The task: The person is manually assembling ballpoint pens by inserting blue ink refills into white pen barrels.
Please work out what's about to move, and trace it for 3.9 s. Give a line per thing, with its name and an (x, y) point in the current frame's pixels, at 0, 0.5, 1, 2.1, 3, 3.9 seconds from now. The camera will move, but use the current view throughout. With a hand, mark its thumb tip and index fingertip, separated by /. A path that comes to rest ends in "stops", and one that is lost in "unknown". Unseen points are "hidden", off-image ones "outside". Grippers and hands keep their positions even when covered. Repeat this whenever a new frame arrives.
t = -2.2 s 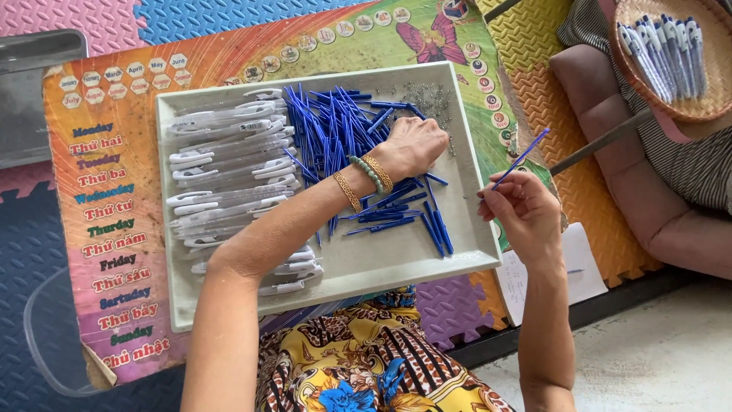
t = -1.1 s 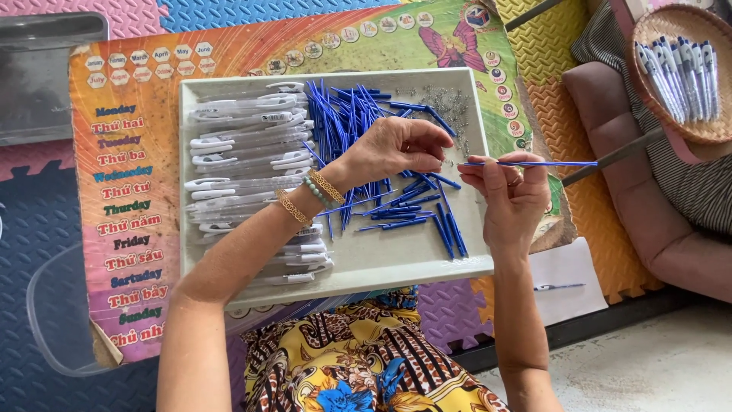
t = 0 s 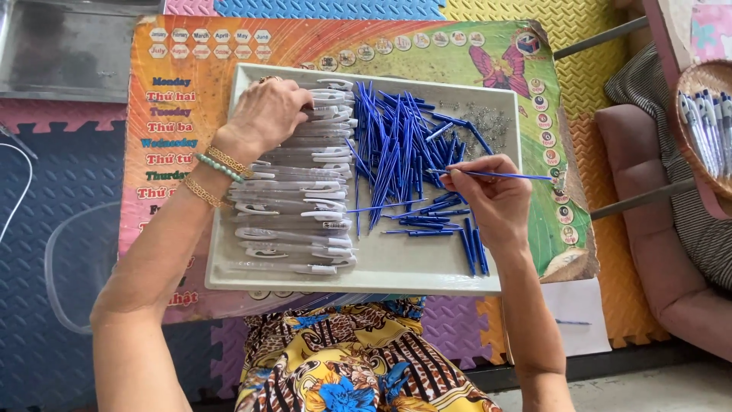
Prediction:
blue ink refill: (492, 174) (471, 145) (442, 113) hidden hidden hidden
white pen barrel: (292, 111) (345, 144) (366, 148) (364, 159) stops
blue pen plunger: hidden hidden hidden (448, 147) (447, 138) (428, 136)
small metal spring: (435, 171) (406, 143) hidden hidden hidden hidden
left hand: (302, 114)/(307, 101) (357, 143)/(369, 133) (369, 153)/(388, 133) (368, 164)/(388, 141) (371, 169)/(393, 145) (371, 168)/(390, 137)
right hand: (454, 178)/(465, 169) (427, 151)/(432, 141) (424, 159)/(429, 119) (472, 141)/(464, 135) (459, 137)/(453, 124) (427, 138)/(425, 124)

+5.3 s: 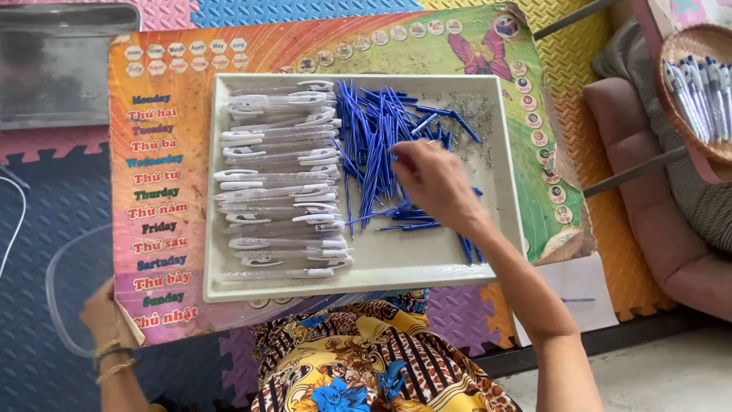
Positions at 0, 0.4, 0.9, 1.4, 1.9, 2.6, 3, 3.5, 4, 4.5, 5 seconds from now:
blue ink refill: hidden (501, 139) (485, 151) (460, 168) (477, 160) (464, 167) (435, 179) (472, 154) (463, 158) (443, 166) (460, 149)
small metal spring: hidden hidden hidden hidden (400, 160) (387, 170) (393, 167) (389, 158) (393, 154) (388, 176) (402, 158)
left hand: (120, 274)/(117, 272) (63, 220)/(37, 200) (324, 163)/(331, 139) (438, 171)/(444, 158) (388, 149)/(389, 148) (375, 151)/(374, 158) (382, 161)/(380, 158) (377, 154)/(376, 148) (379, 156)/(379, 149) (356, 144)/(358, 129) (311, 109)/(313, 95)
right hand: (401, 166)/(396, 148) (504, 160)/(511, 158) (485, 176)/(488, 161) (446, 189)/(442, 174) (468, 161)/(472, 157) (458, 166)/(464, 165) (405, 178)/(400, 171) (465, 151)/(473, 149) (461, 156)/(461, 156) (441, 166)/(446, 165) (452, 151)/(458, 148)

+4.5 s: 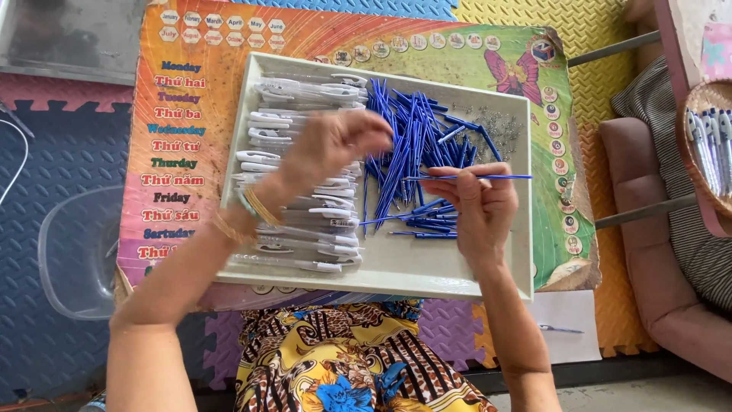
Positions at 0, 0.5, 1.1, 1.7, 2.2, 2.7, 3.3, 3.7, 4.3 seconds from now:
blue ink refill: (469, 176) (490, 162) (507, 135) (453, 132) hidden hidden hidden hidden hidden
white pen barrel: hidden (321, 87) (390, 144) (402, 145) (395, 146) (383, 151) (386, 162) (385, 157) (383, 156)
blue pen plunger: hidden hidden hidden hidden (472, 118) (451, 145) (467, 144) (461, 141) (453, 139)
small metal spring: (413, 179) (431, 164) hidden hidden hidden hidden hidden hidden hidden
left hand: (384, 143)/(388, 128) (339, 102)/(343, 89) (404, 150)/(418, 139) (407, 153)/(423, 140) (400, 154)/(415, 134) (396, 156)/(410, 135) (399, 173)/(417, 147) (398, 171)/(411, 144) (395, 167)/(406, 141)
right hand: (468, 176)/(471, 176) (482, 163)/(487, 161) (477, 133)/(481, 131) (448, 144)/(457, 99) (460, 131)/(467, 114) (456, 154)/(454, 140) (478, 144)/(476, 126) (467, 142)/(463, 129) (457, 137)/(453, 127)

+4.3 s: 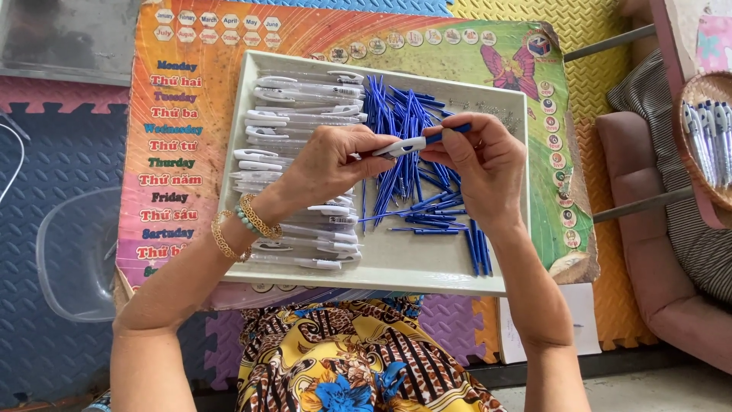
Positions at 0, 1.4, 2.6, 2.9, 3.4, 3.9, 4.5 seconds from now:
white pen barrel: (377, 152) (393, 151) (391, 158) (380, 157) (385, 157) (373, 151) (373, 157)
right hand: (451, 132)/(447, 122) (454, 132)/(444, 133) (461, 136)/(449, 141) (472, 133)/(458, 126) (463, 129)/(458, 144) (499, 122)/(488, 131) (473, 130)/(468, 135)

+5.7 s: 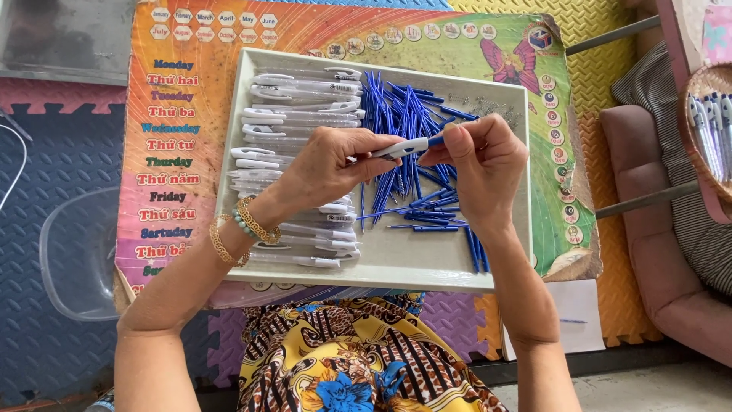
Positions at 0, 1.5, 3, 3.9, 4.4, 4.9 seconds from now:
blue ink refill: (390, 211) (390, 211) (390, 211) (402, 202) (412, 188) (414, 155)
right hand: (455, 129)/(451, 136) (437, 143)/(435, 136) (499, 140)/(505, 127) (502, 168)/(498, 158) (482, 168)/(483, 153) (489, 170)/(489, 154)

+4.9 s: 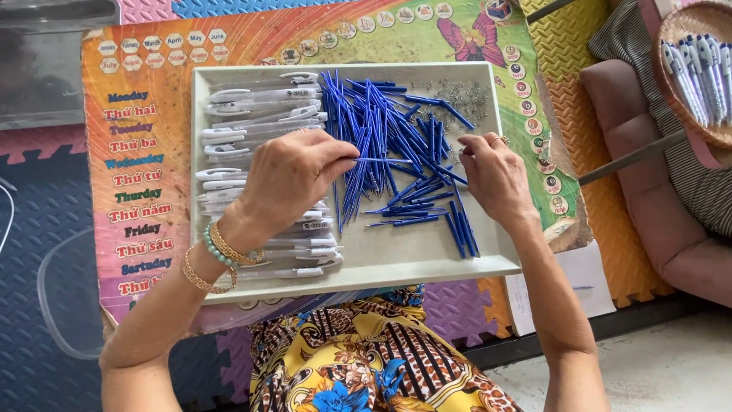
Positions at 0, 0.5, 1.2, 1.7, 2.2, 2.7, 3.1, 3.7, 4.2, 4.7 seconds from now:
blue ink refill: (372, 159) (370, 161) (367, 164) (369, 176) (419, 125) (435, 106) (447, 87) (472, 90) (461, 97) (417, 146)
white pen barrel: hidden hidden hidden hidden (286, 157) (330, 164) (338, 166) (348, 161) (360, 166) (372, 174)
small metal spring: (460, 150) (417, 171) (407, 177) (394, 170) (382, 162) (367, 144) (375, 142) hidden hidden hidden
left hand: (352, 158)/(353, 159) (353, 153)/(358, 154) (351, 156)/(353, 159) (351, 173)/(348, 88) (299, 159)/(300, 142) (337, 167)/(346, 148) (348, 170)/(361, 150) (358, 166)/(371, 146) (366, 169)/(380, 147) (376, 178)/(392, 154)
right hand: (463, 158)/(461, 142) (424, 176)/(420, 164) (416, 179)/(409, 170) (378, 189)/(371, 176) (387, 166)/(385, 155) (378, 139)/(380, 128) (383, 139)/(385, 123) (399, 136)/(400, 120) (396, 146)/(395, 130) (391, 153)/(371, 136)

